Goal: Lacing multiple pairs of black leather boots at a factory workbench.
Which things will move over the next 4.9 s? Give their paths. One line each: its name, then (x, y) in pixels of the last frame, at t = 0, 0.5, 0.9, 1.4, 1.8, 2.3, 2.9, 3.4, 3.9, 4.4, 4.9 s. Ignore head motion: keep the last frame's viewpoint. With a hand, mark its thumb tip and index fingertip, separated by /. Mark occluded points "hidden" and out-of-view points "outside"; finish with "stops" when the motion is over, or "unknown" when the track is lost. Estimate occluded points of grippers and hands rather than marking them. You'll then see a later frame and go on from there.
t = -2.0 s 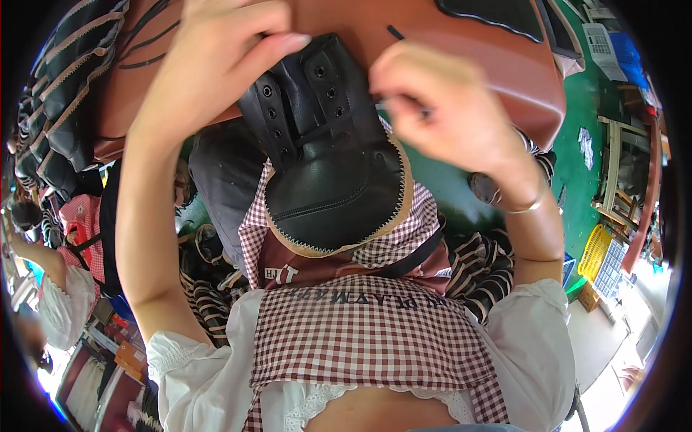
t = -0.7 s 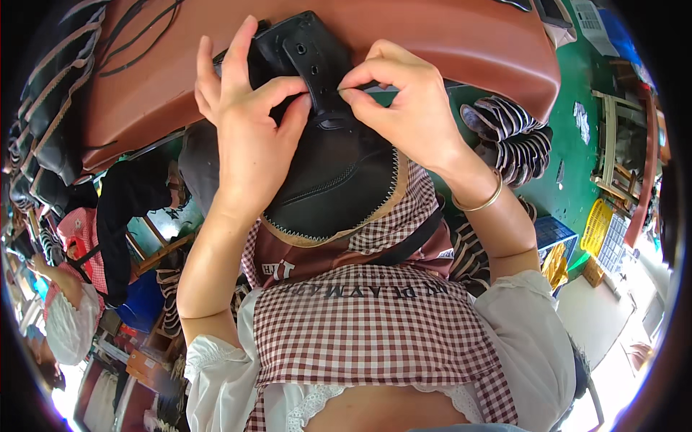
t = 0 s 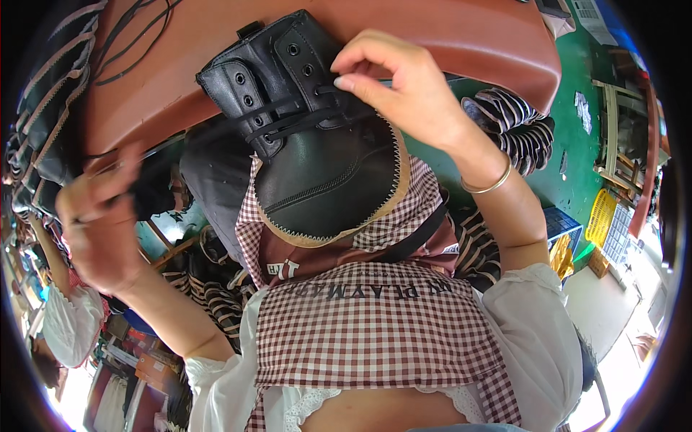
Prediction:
black leather boot upper: (311, 135) (305, 144) (304, 142) (312, 133) (325, 154) (318, 128) (316, 134) (304, 138) (305, 135) (301, 142) (301, 136)
black shoelace: (287, 119) (259, 125) (264, 117) (308, 100) (373, 10) (308, 90) (306, 75) (203, 93) (250, 89) (239, 92) (282, 107)
left hand: (83, 234)/(87, 215) (232, 119)/(229, 104) (241, 111)/(242, 105) (249, 95)/(241, 77) (385, 32)/(380, 23) (273, 70)/(273, 55) (277, 68)/(279, 61) (160, 122)/(162, 99) (252, 103)/(227, 81) (240, 106)/(224, 79) (219, 125)/(209, 109)
right hand: (346, 76)/(348, 65) (278, 96)/(278, 84) (274, 97)/(274, 87) unknown

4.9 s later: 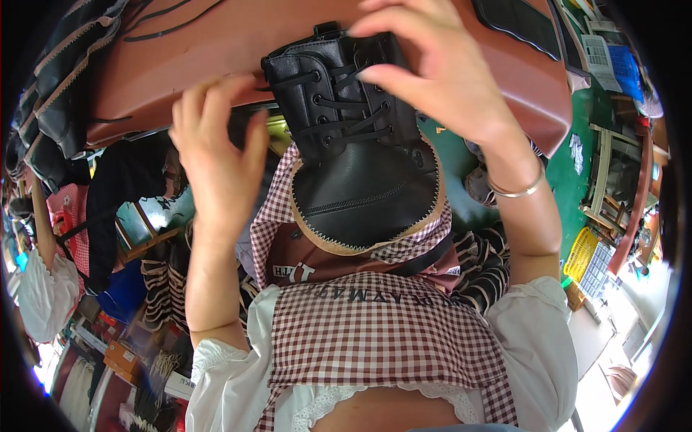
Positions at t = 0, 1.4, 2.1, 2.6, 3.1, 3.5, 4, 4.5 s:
black shoelace: (344, 113) (288, 165) (308, 119) (313, 126) (315, 125) (307, 124) (317, 110) (348, 101)
left hand: (263, 116)/(259, 96) (255, 119)/(276, 118) (284, 126)/(294, 120) (312, 139)/(308, 128) (313, 141)/(309, 137) (302, 139)/(298, 135) (312, 127)/(306, 125) (301, 129)/(300, 121)
right hand: (375, 68)/(373, 40) (342, 115)/(347, 110) (347, 109)/(357, 107) (345, 114)/(348, 111) (352, 115)/(356, 112) (340, 112)/(345, 109) (339, 114)/(342, 108) unknown

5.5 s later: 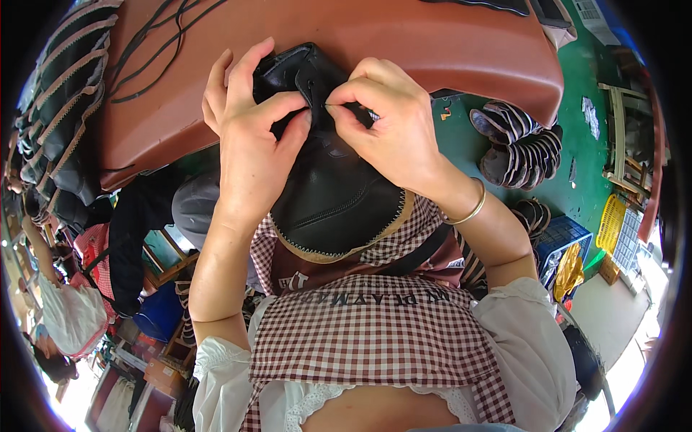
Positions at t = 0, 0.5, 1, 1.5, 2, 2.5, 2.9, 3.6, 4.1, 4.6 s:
black leather boot upper: (324, 162) (318, 157) (315, 156) (315, 162) (303, 169) (306, 164) (305, 164) (294, 173) (314, 163) (321, 162)
black shoelace: (325, 107) (291, 123) (289, 122) (239, 126) (252, 118) (274, 128) (266, 121) (297, 56) (266, 129) (309, 99)
left hand: (298, 119)/(300, 108) (98, 199)/(96, 189) (89, 216)/(98, 198) (125, 189)/(118, 179) (241, 129)/(238, 120) (245, 126)/(246, 119) (249, 123)/(248, 108) (281, 88)/(282, 64) (208, 43)/(219, 28) (295, 101)/(295, 92)
right hand: (339, 111)/(341, 106) (336, 104)/(336, 87) (357, 88)/(356, 76) (297, 94)/(303, 89) (271, 112)/(285, 103) (275, 106)/(276, 97) (352, 67)/(335, 64) outside (300, 94)/(294, 85) (346, 120)/(325, 109)

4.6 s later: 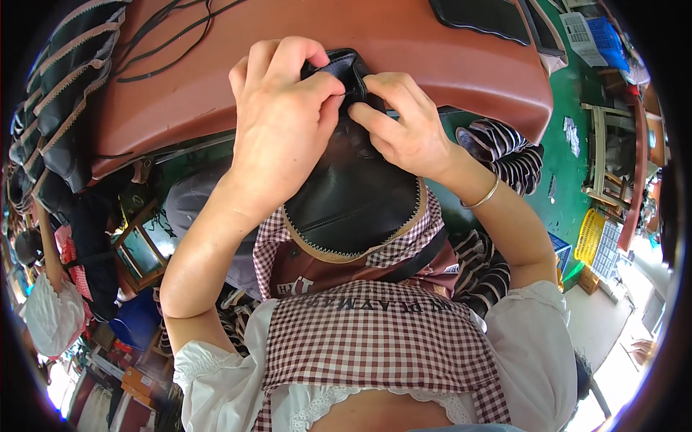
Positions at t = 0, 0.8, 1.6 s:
right hand: (368, 125)/(355, 112) (361, 124)/(352, 112) (362, 102)/(369, 97)

